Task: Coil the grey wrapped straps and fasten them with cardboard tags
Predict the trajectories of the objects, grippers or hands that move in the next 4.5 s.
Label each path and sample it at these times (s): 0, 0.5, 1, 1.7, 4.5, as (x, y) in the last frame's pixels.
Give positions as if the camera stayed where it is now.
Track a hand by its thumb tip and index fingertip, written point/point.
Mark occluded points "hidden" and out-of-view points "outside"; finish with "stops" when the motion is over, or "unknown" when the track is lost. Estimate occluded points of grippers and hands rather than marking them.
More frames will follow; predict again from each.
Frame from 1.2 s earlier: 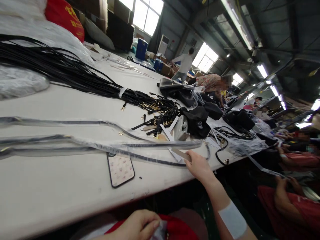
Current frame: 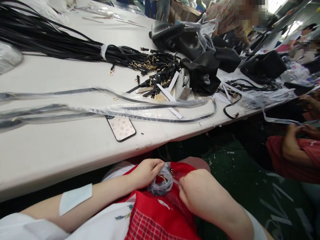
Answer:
grey plastic-wrapped strap: (162, 182) (163, 184) (168, 190) (167, 184) (162, 132)
white cardboard tag strip: (174, 181) (169, 170) (174, 171) (172, 168) (163, 129)
left hand: (165, 164)/(164, 173) (167, 168)/(169, 174) (175, 174)/(171, 183) (171, 172)/(169, 166) (164, 128)/(167, 124)
right hand: (181, 185)/(186, 195) (172, 172)/(172, 176) (170, 163)/(173, 173) (174, 166)/(170, 171) (178, 128)/(178, 135)

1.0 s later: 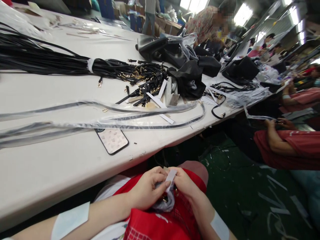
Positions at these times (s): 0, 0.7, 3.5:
grey plastic-wrapped strap: (166, 199) (164, 193) (155, 140)
white cardboard tag strip: (170, 177) (168, 175) (155, 136)
left hand: (171, 181)/(168, 191) (167, 179)/(164, 174) (156, 136)/(159, 131)
right hand: (166, 170)/(170, 180) (170, 173)/(166, 178) (169, 134)/(170, 141)

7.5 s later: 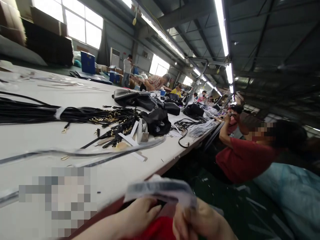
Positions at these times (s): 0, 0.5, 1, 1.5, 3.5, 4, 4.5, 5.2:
grey plastic-wrapped strap: (162, 189) (155, 196) (149, 200) (127, 219) (122, 193) (125, 194) (114, 194) (119, 207)
left hand: (166, 208)/(166, 217) (146, 221)/outside outside (130, 221)/outside (119, 180)/(134, 195) (127, 207)/(125, 205) (112, 175)/(124, 194) (122, 192)/(128, 226)
right hand: (181, 207)/(182, 230) (186, 155)/(183, 157) (184, 157)/(180, 161) (145, 208)/(141, 202) (117, 213)/(112, 230) (144, 186)/(145, 197) (115, 215)/(111, 224) (140, 200)/(135, 180)

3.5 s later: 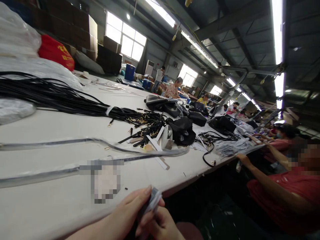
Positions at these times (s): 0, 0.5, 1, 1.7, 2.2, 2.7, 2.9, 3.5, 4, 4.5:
grey plastic-wrapped strap: (153, 200) (155, 202) (145, 198) (151, 216) (140, 176) (155, 203) (151, 210) outside (150, 234) (155, 211)
left hand: (153, 186)/(163, 206) (152, 215)/(149, 211) (146, 178)/(156, 202) (153, 199)/(154, 239) (135, 161)/(149, 166) (150, 228)/(152, 217) (147, 222)/(146, 221) outside (156, 211)/outside (152, 193)/(161, 206)
right hand: (144, 218)/(136, 233) (172, 200)/(170, 211) (140, 218)/(135, 225) (166, 213)/(162, 188) outside (161, 236)/outside outside/(157, 238) outside (165, 219)/(158, 238) (163, 207)/(153, 207)

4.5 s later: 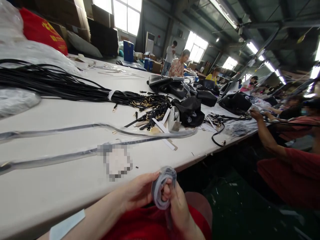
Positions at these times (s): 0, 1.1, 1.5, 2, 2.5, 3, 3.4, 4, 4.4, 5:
grey plastic-wrapped strap: (164, 188) (158, 237) (152, 238) (151, 233) (148, 231) (154, 214) (150, 205) (148, 206) (146, 207) (143, 230)
white cardboard tag strip: (170, 145) (170, 145) (170, 145) (170, 145) (170, 145) (170, 145) (170, 145) (166, 141) (168, 155) (157, 221)
brown cardboard tag strip: hidden hidden hidden hidden hidden hidden hidden hidden (170, 149) (174, 157)
left hand: (160, 173)/(170, 184) (165, 215)/(171, 204) (161, 213)/(163, 216) (156, 227)/(160, 219) (148, 227)/(150, 223) (165, 192)/(166, 196) (155, 196)/(156, 206) unknown
right hand: (172, 184)/(162, 184) (163, 230)/(161, 230) (159, 234)/(156, 229) (155, 238)/(151, 224) (151, 232)/(147, 226) (158, 207)/(154, 207) (156, 197)/(154, 193) (168, 143)/(167, 145) (178, 155)/(176, 157) (170, 228)/outside

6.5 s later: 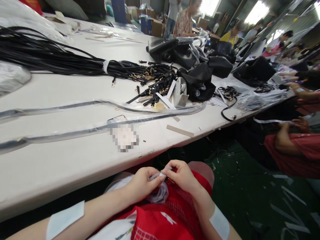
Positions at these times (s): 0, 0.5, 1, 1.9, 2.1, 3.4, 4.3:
grey plastic-wrapped strap: (158, 191) (162, 183) (161, 190) (162, 188) (159, 183) (156, 171) (164, 156)
white cardboard tag strip: (162, 175) (166, 167) (164, 173) (162, 181) (160, 171) (159, 159) (161, 152)
left hand: (165, 176)/(158, 187) (164, 171)/(162, 181) (164, 176)/(163, 181) (166, 184)/(165, 185) (167, 174)/(166, 178) (165, 160)/(168, 166) (163, 147)/(167, 151)
right hand: (163, 168)/(166, 174) (165, 164)/(164, 170) (167, 171)/(163, 173) (164, 176)/(166, 179) (167, 176)/(161, 174) (170, 164)/(162, 160) (185, 123)/(183, 117)

